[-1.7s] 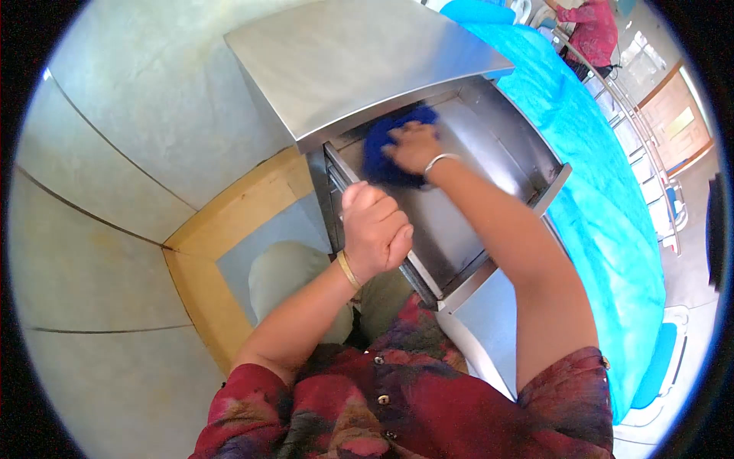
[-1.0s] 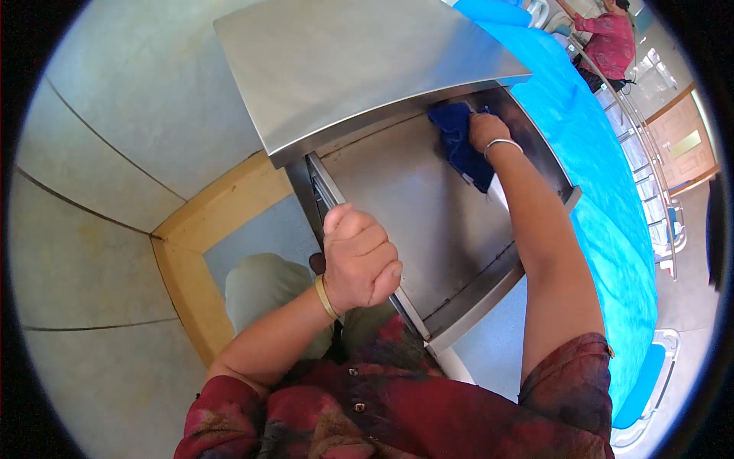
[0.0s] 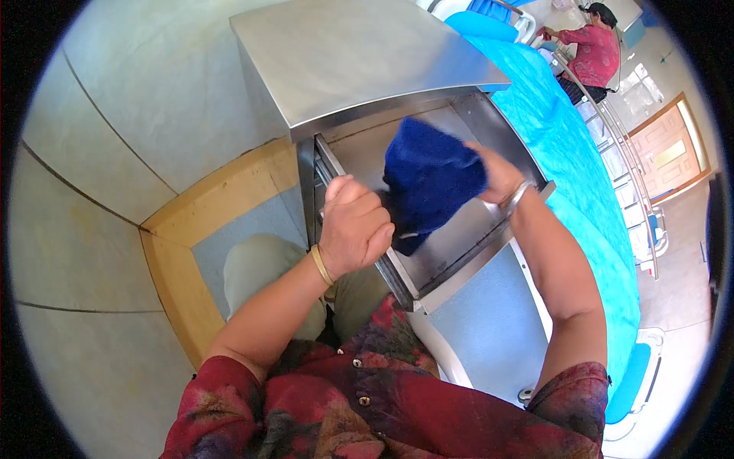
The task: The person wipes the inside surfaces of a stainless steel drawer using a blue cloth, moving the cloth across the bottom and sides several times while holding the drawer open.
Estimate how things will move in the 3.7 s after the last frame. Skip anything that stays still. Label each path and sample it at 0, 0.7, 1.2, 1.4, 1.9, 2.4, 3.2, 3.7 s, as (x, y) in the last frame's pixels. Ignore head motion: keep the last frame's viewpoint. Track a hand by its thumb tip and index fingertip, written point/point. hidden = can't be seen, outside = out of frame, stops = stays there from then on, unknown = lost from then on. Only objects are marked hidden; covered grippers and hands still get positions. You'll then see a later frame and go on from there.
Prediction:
dark blue cloth: (428, 178) (405, 198) (389, 177) (395, 143) (380, 137) (355, 156) (375, 152) (372, 154)
left hand: (389, 227)/(379, 226) (382, 229)/(373, 226) (363, 197)/(349, 205) (373, 206)/(356, 211) (379, 209)/(361, 212) (385, 207)/(370, 209) stops
right hand: (453, 160)/(429, 151) (379, 220)/(377, 213) (389, 139)/(390, 132) (423, 101)/(429, 105) (367, 102)/(364, 114) (351, 114)/(348, 109) (328, 131)/(335, 132) (401, 105)/(403, 107)

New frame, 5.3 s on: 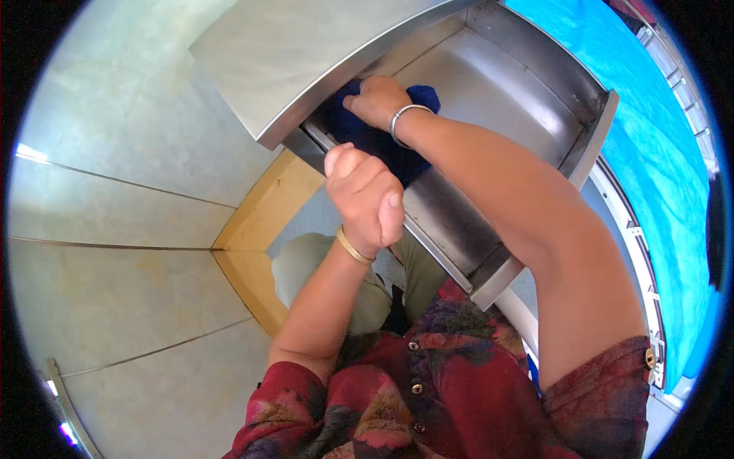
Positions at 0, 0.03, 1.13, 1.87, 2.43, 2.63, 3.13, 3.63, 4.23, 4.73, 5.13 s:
dark blue cloth: (378, 135) (378, 136) (381, 139) (392, 129) (382, 132) (387, 137) (391, 128) (412, 112) (413, 118) (402, 124) (401, 151)
left hand: (399, 190)/(389, 196) (399, 189)/(390, 195) (400, 189)/(390, 196) (412, 194)/(395, 193) (402, 191)/(392, 197) (403, 191)/(391, 197) (406, 191)/(394, 195) (387, 204)/(378, 208) (392, 205)/(385, 209) (392, 208)/(387, 208) (380, 209)/(370, 163)
right hand: (339, 102)/(360, 100) (337, 102)/(358, 100) (337, 102)/(347, 91) (362, 80)/(375, 74) (359, 93)/(373, 90) (348, 93)/(365, 86) (376, 80)/(379, 74) (426, 46)/(430, 42) (359, 119)/(362, 117) (321, 133)/(319, 128) (381, 183)/(388, 173)

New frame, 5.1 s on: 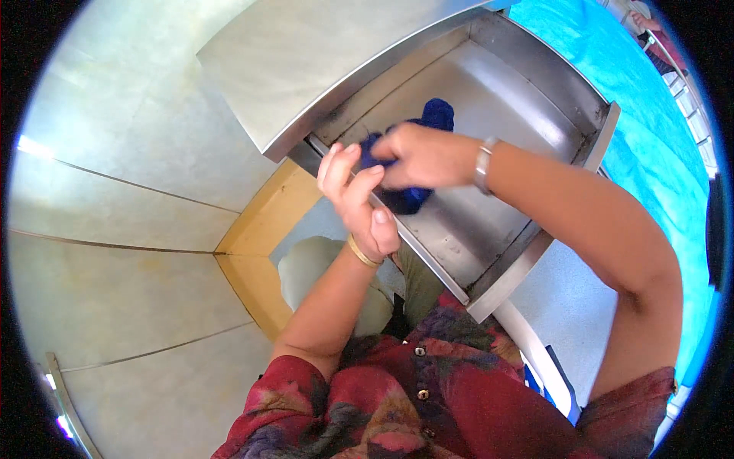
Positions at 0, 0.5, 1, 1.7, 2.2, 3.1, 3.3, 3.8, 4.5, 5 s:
dark blue cloth: (408, 155) (442, 193) (434, 192) (436, 194) (439, 161) (428, 158) (426, 153) (437, 154) (445, 163) (444, 165)
left hand: (388, 209)/(379, 166) (366, 199)/(314, 162) unknown
right hand: (389, 186)/(396, 176) (464, 268)/(461, 253) (461, 264)/(449, 253) (381, 140)/(382, 137) (353, 144)/(357, 145) (358, 115)/(372, 110) (369, 106)/(384, 101) (385, 86)/(390, 81) (364, 121)/(359, 116) (377, 101)/(390, 97)

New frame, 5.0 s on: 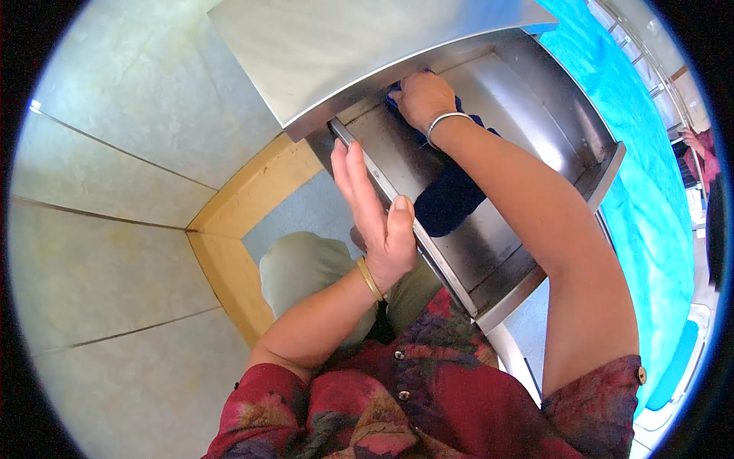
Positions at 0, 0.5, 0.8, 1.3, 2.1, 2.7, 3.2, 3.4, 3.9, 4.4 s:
dark blue cloth: (447, 172) (456, 158) (457, 167) (454, 169) (450, 165) (455, 156) (455, 156) (450, 164) (453, 149) (451, 147)
left hand: (404, 198)/(352, 141) (404, 200)/(351, 142) (406, 201)/(352, 145) (406, 202)/(353, 145) (402, 200)/(368, 144) (429, 219)/(421, 219) (433, 218)/(419, 217) (436, 218)/(422, 217) (433, 218)/(418, 217) (431, 217)/(415, 218)
right hand: (391, 95)/(404, 93) (371, 117)/(378, 113) (383, 108)/(388, 103) (369, 113)/(379, 107) (370, 109)/(384, 105) (368, 116)/(373, 118) (380, 111)/(383, 111) (393, 99)/(401, 103) (367, 115)/(371, 118) (360, 121)/(363, 123)

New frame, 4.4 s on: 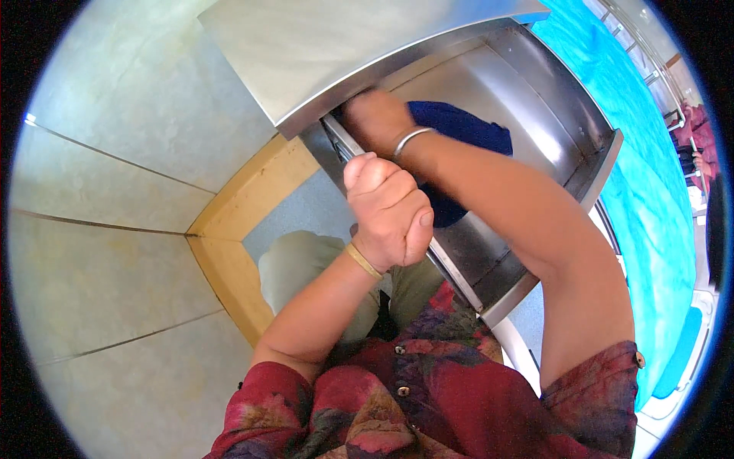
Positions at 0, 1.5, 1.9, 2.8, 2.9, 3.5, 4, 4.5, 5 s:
dark blue cloth: (451, 140) (451, 146) (445, 150) (444, 134) (443, 131) (448, 128) (447, 122) (458, 132) (457, 126)
right hand: (358, 117)/(361, 119) (357, 116)/(357, 117) (392, 67)/(393, 71) (359, 119)/(363, 119) (351, 127)/(351, 128) (357, 124)/(356, 122) (349, 123)/(349, 122) (401, 68)/(402, 66) (386, 83)/(394, 83)

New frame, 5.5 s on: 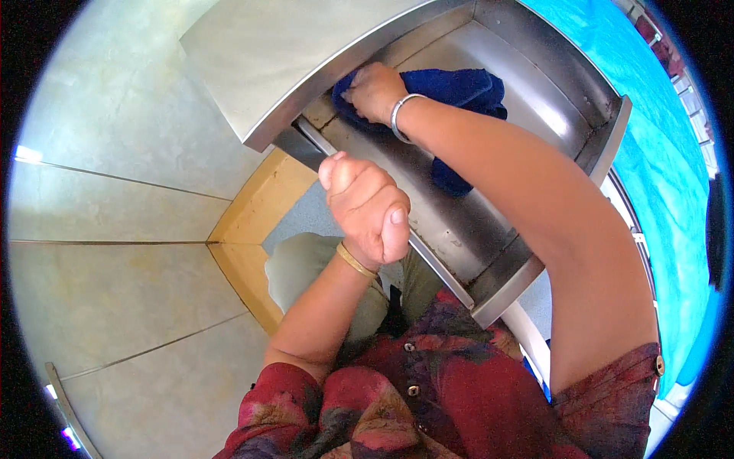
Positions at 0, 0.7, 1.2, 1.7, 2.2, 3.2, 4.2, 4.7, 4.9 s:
dark blue cloth: (444, 101) (440, 100) (444, 101) (438, 102) (438, 100) (472, 109) (456, 101) (492, 78) (496, 71)
left hand: (409, 209)/(398, 214) (409, 211)/(396, 210) (403, 206)/(393, 212) (408, 210)/(396, 211) (404, 213)/(391, 215) (411, 199)/(401, 207) (411, 205)/(399, 207) (399, 211)/(389, 213) (390, 199)/(382, 203)
right hand: (345, 94)/(356, 97) (326, 88)/(335, 88) (333, 95)/(338, 93) (327, 111)/(328, 107) (347, 105)/(354, 100) (431, 78)/(432, 75) (422, 98)/(398, 84) (470, 48)/(465, 34) (479, 37)/(467, 25)

